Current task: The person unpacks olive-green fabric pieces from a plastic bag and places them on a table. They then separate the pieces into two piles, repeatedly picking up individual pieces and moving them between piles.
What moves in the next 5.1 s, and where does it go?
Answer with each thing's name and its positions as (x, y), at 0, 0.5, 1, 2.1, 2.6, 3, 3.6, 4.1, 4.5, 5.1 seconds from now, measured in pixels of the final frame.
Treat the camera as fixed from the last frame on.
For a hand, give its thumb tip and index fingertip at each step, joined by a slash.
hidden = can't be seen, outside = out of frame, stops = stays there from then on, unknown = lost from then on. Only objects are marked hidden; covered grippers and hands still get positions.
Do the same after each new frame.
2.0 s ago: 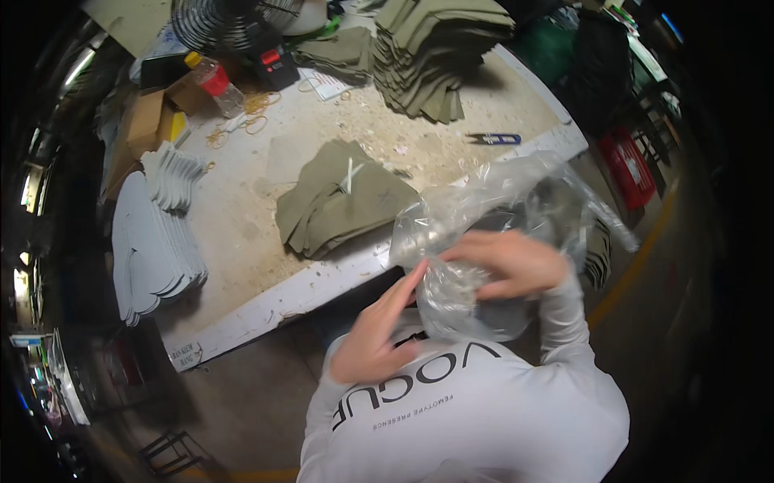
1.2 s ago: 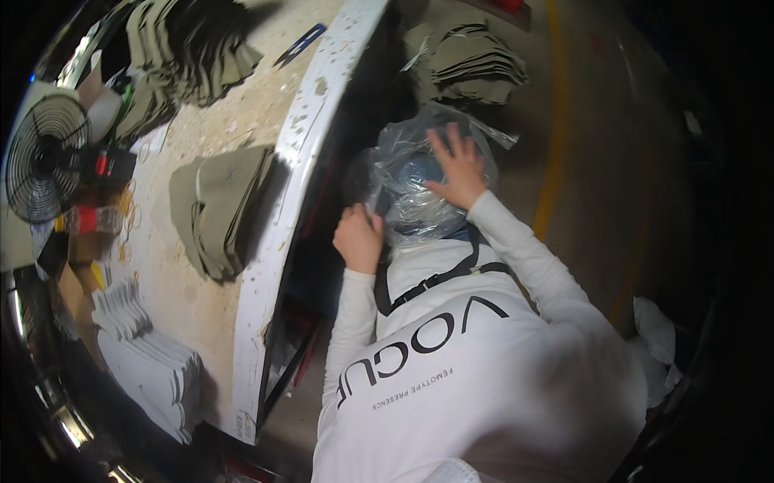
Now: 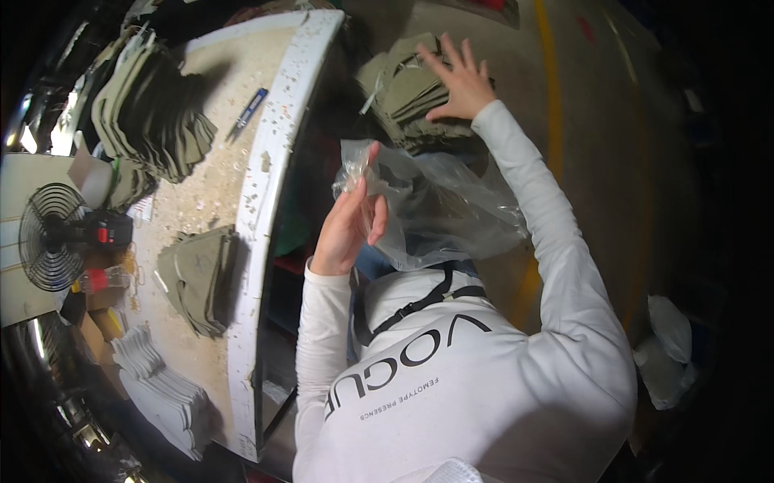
clear plastic bag: (435, 211) (416, 193) (371, 202) (328, 219) (290, 258) (265, 296) (302, 293) (306, 274) (302, 286) (296, 316)
olive fabric bundle: (423, 87) (461, 33) (360, 201) hidden hidden hidden hidden hidden hidden hidden
olive fabric bundle: hidden (425, 90) (425, 90) (431, 85) (306, 169) (316, 275) (325, 298) hidden hidden hidden
olive fabric bundle: hidden (387, 91) (387, 91) (387, 91) (387, 91) (387, 91) (387, 91) (387, 91) (392, 92) (323, 176)
left hand: (356, 175)/(381, 152) (332, 168)/(352, 147) (282, 198)/(309, 173) (249, 253)/(274, 211) (189, 270)/(260, 218) (174, 450)/(218, 308) (201, 448)/(225, 370) (197, 435)/(230, 356) (211, 442)/(243, 362) (200, 431)/(235, 357)
right hand: (430, 113)/(418, 47) (492, 37)/(488, 32) (370, 200)/(369, 184) (500, 81)/(493, 70) (339, 150)/(324, 139) (304, 264)/(308, 249) (413, 279)/(354, 272) (382, 110)/(381, 68) (401, 83)/(404, 44) (381, 144)/(341, 152)

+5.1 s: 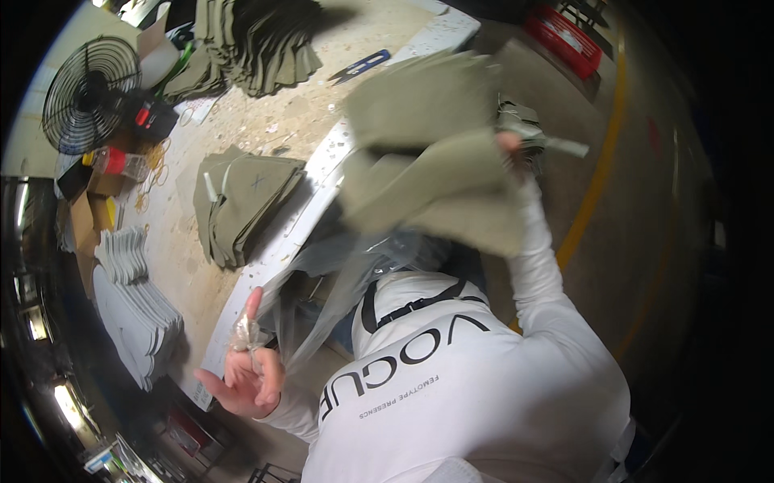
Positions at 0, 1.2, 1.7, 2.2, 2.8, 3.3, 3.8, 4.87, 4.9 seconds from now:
clear plastic bag: (339, 278) (354, 297) (337, 290) (370, 250) (369, 260) (253, 349) (349, 267) (291, 334) (284, 339)
olive fabric bundle: (429, 157) (355, 288) (346, 272) (356, 258) (352, 264) (348, 261) (344, 257) hidden hidden
olive fabric bundle: (520, 124) (520, 124) (520, 124) (520, 124) (574, 143) (310, 307) (297, 319) stops
olive fabric bundle: hidden hidden hidden hidden (494, 140) (494, 140) (494, 140) (394, 210) (366, 244)
left hand: (185, 368)/(249, 297) (172, 472)/(214, 356) (162, 453)/(208, 344) (159, 425)/(211, 339) (159, 423)/(214, 336) (156, 405)/(221, 317) (158, 401)/(212, 330) (154, 390)/(224, 314) (154, 390)/(226, 314)
right hand: (490, 156)/(448, 145) (460, 202)/(447, 173) (410, 187)/(393, 187) (495, 111)/(525, 99) (583, 140)/(578, 136) (348, 277)/(310, 257) (487, 155)/(485, 111) (452, 193)/(404, 171) (419, 212)/(370, 191)

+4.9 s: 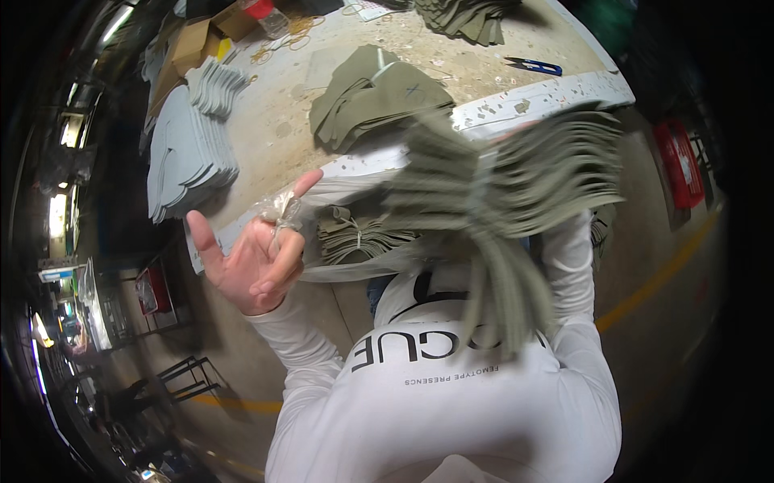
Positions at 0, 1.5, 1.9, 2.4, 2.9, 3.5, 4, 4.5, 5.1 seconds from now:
clear plastic bag: (357, 235) (452, 212) (456, 207) (447, 212) (292, 226) (414, 223) (434, 213) (435, 218) (427, 221)
olive fabric bundle: (496, 193) (439, 218) (427, 210) (421, 210) hidden hidden hidden hidden hidden
olive fabric bundle: hidden hidden (587, 164) (628, 163) (402, 201) (406, 219) (422, 232) (428, 234) (403, 233)
left hand: (182, 207)/(309, 181) (197, 292)/(289, 231) (201, 257)/(284, 213) (194, 239)/(291, 205) (201, 220)/(308, 196) (207, 240)/(305, 217) (295, 386)/(345, 284) (190, 298)/(277, 230) (187, 266)/(266, 222)
right hand: (541, 200)/(509, 159) (611, 144)/(600, 125) (557, 166)/(588, 152) (640, 183)/(632, 178) (502, 188)/(431, 164) (510, 225)/(512, 175) (527, 149)/(524, 141) (608, 127)/(611, 118) (565, 229)/(592, 208)

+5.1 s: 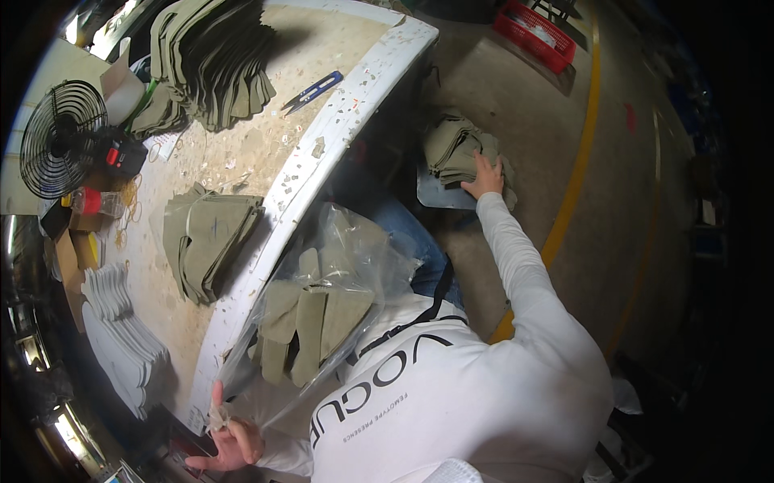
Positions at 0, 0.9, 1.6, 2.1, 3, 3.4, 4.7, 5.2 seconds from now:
clear plastic bag: (321, 296) (302, 319) (287, 335) (301, 333) (307, 318) (263, 369) (321, 301) (326, 287)
olive fabric bundle: (308, 320) (295, 323) (284, 331) hidden hidden hidden hidden hidden
olive fabric bundle: (462, 151) (490, 95) (285, 346) (313, 325) (309, 334) (278, 352) (275, 368) (270, 370)
olive fabric bundle: hidden (473, 193) (473, 193) (473, 193) (507, 168) (329, 323) stops
left hand: (180, 449)/(208, 382) (168, 429)/(222, 357) (176, 453)/(220, 359) (182, 451)/(214, 377) (175, 434)/(214, 366) (175, 435)/(216, 360) (189, 448)/(222, 378) (189, 445)/(220, 379)
right hand: (463, 187)/(474, 150) (529, 118)/(512, 106) (281, 379)/(281, 335) (337, 263)/(333, 255) (524, 167)/(527, 163) (373, 342)/(320, 323) (462, 112)/(485, 114) (446, 129)/(444, 142)

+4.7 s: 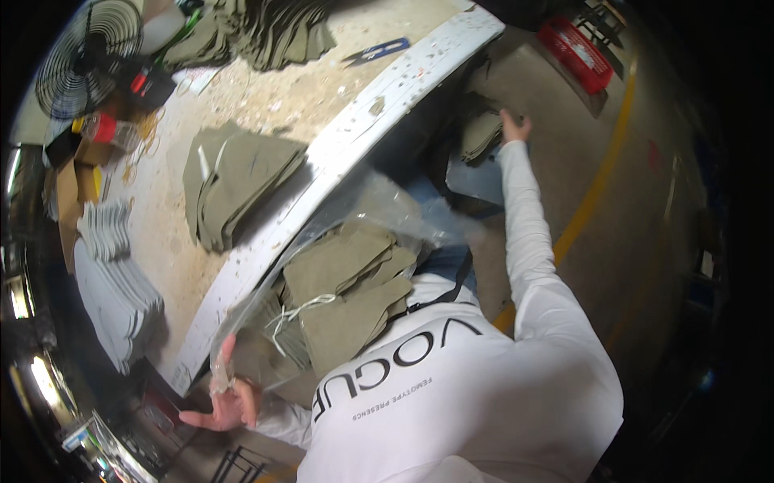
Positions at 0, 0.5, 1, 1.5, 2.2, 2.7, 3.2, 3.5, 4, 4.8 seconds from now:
clear plastic bag: (345, 266) (350, 252) (323, 271) (233, 334) (329, 249) (397, 245) (524, 157) (521, 160) (503, 155) (503, 175)
olive fabric bundle: (345, 296) (342, 292) (345, 291) (342, 270) (338, 239) (405, 242) (548, 183) hidden hidden hidden
olive fabric bundle: (481, 130) (489, 131) (520, 133) (334, 328) (349, 310) (372, 317) (456, 232) (492, 192) (435, 193) (475, 176)
left hand: (177, 413)/(223, 336) (177, 410)/(220, 338) (178, 409)/(230, 325) (167, 374)/(231, 294) (219, 389)/(232, 328) (238, 430)/(270, 299) (389, 206)/(376, 151) (464, 187)/(447, 115) (407, 152)/(392, 117) (423, 120)/(413, 93)
right hand: (502, 108)/(522, 115) (482, 121)/(476, 134) (563, 150)/(546, 141) (395, 213)/(351, 215) (424, 200)/(423, 203) (576, 175)/(583, 225) (648, 229)/(633, 265) (531, 197)/(537, 233) (532, 186)/(556, 170) (424, 203)/(436, 173)

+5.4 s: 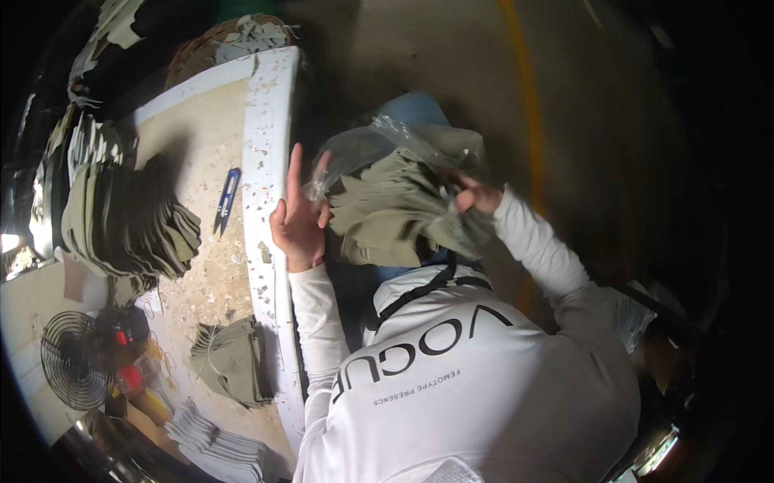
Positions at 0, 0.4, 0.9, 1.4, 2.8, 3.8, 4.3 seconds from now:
clear plastic bag: (399, 175) (395, 171) (403, 158) (401, 164) (403, 168) (402, 124) (416, 117)
olive fabric bundle: hidden (384, 221) (387, 216) (382, 227) (407, 217) (425, 151) (436, 155)
olive fabric bundle: (393, 208) (448, 135) (417, 141) (415, 137) (408, 153) (400, 94) (405, 95)
left hand: (278, 199)/(297, 147) (245, 193)/(284, 138) (250, 189)/(299, 136) (265, 182)/(304, 132) (359, 214)/(331, 179) (328, 142)/(307, 109) (425, 195)/(412, 132)
right hand: (443, 194)/(412, 168) (468, 134)/(456, 92) (437, 161)/(413, 126) (415, 183)/(396, 159) (454, 163)/(480, 170) (468, 66)/(472, 82) (459, 145)/(465, 157)

